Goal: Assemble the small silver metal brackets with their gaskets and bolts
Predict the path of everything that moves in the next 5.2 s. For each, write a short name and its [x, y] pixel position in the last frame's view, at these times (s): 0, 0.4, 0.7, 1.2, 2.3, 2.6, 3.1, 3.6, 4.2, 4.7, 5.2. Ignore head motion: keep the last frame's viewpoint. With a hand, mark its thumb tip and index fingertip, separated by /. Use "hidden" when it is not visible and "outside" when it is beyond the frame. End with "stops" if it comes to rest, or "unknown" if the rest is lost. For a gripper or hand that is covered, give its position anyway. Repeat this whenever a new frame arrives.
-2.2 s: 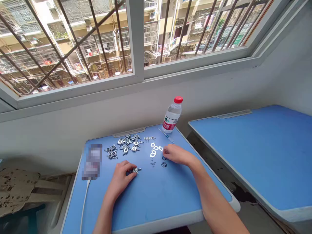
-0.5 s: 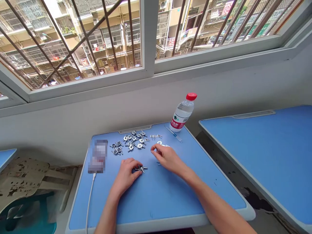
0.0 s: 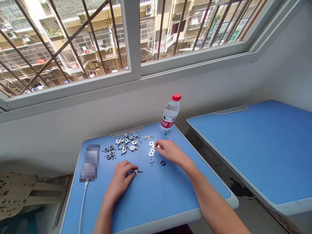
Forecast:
flat silver cover plate: [152, 151] [152, 150] [151, 149] [138, 169] [136, 171] [136, 171] [137, 171] stops
right hand: [157, 147]/[156, 150] [153, 151]/[154, 151] [152, 149]/[155, 153] [144, 168]/[141, 171] [139, 165]/[136, 165] [144, 168]/[144, 171] [144, 170]/[144, 172] [144, 173]/[145, 177] [146, 174]/[145, 178] stops

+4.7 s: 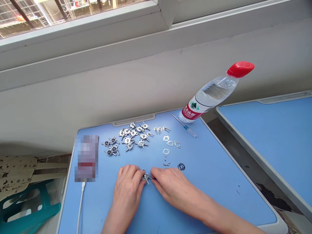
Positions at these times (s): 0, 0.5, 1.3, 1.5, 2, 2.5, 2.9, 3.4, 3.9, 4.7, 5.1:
tiny silver bolt: [166, 157] [166, 157] [166, 157] [166, 157] [167, 158] [162, 163] [157, 167] [147, 175] hidden hidden hidden
small purple-handled screwdriver: hidden hidden hidden hidden hidden hidden [167, 168] [164, 167] [161, 165] [153, 176] [152, 177]
left hand: [140, 177]/[145, 177] [140, 179]/[146, 172] [142, 178]/[146, 181] [142, 178]/[146, 180] [142, 177]/[147, 177] [142, 177]/[146, 178] [142, 178]/[146, 181] [141, 178]/[146, 182] stops
right hand: [159, 178]/[157, 184] [159, 178]/[158, 184] [157, 177]/[159, 187] [160, 174]/[162, 182] [174, 157]/[172, 164] unknown

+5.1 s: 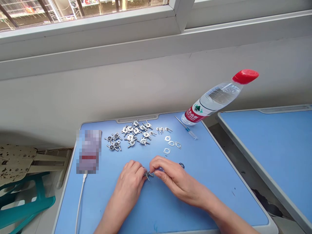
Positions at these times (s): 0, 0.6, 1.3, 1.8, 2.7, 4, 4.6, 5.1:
small purple-handled screwdriver: [155, 172] [152, 174] [153, 169] [152, 173] [152, 172] [175, 167] [172, 158] hidden
right hand: [155, 169]/[152, 176] [158, 172]/[146, 172] [160, 169]/[146, 163] [159, 170]/[145, 167] [157, 173]/[148, 170] [172, 156]/[162, 155] [173, 154]/[164, 153] [175, 155]/[175, 163]

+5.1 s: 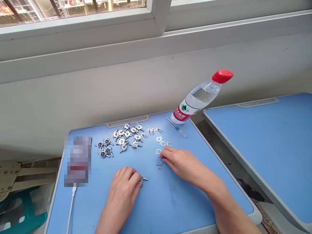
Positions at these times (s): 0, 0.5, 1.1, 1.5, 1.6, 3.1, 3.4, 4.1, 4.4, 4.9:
tiny silver bolt: [160, 157] [157, 155] [142, 178] [141, 178] hidden hidden hidden hidden hidden hidden
right hand: [167, 156]/[168, 164] [163, 155]/[163, 162] [147, 176]/[148, 182] [149, 175]/[151, 186] unknown

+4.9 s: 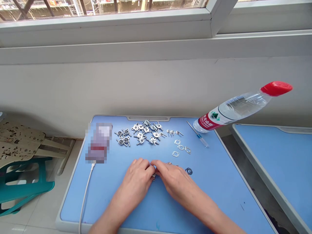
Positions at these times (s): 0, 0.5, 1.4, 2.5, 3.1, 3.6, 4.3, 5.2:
small purple-handled screwdriver: hidden hidden [175, 167] [164, 170] [164, 171] [166, 169] [163, 174] [166, 174]
right hand: [166, 173]/[153, 173] [171, 165]/[162, 156] [172, 159]/[165, 162] [167, 166]/[161, 170] [168, 171]/[154, 166] [170, 170]/[157, 161] [167, 171]/[157, 171] [171, 171]/[161, 171]

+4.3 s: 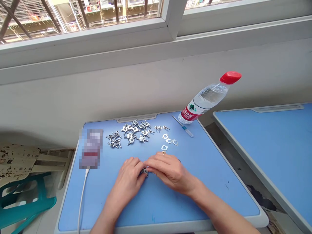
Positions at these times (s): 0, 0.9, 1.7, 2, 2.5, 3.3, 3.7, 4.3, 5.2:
left hand: [143, 172]/[145, 173] [144, 171]/[147, 171] [145, 169]/[147, 169] [144, 169]/[148, 167] [146, 168]/[149, 167] stops
right hand: [151, 166]/[142, 167] [154, 164]/[146, 166] [152, 163]/[149, 166] [153, 163]/[145, 164] [153, 161]/[146, 163] [154, 161]/[149, 165] [154, 161]/[146, 161] [152, 160]/[150, 163] [153, 159]/[151, 165]

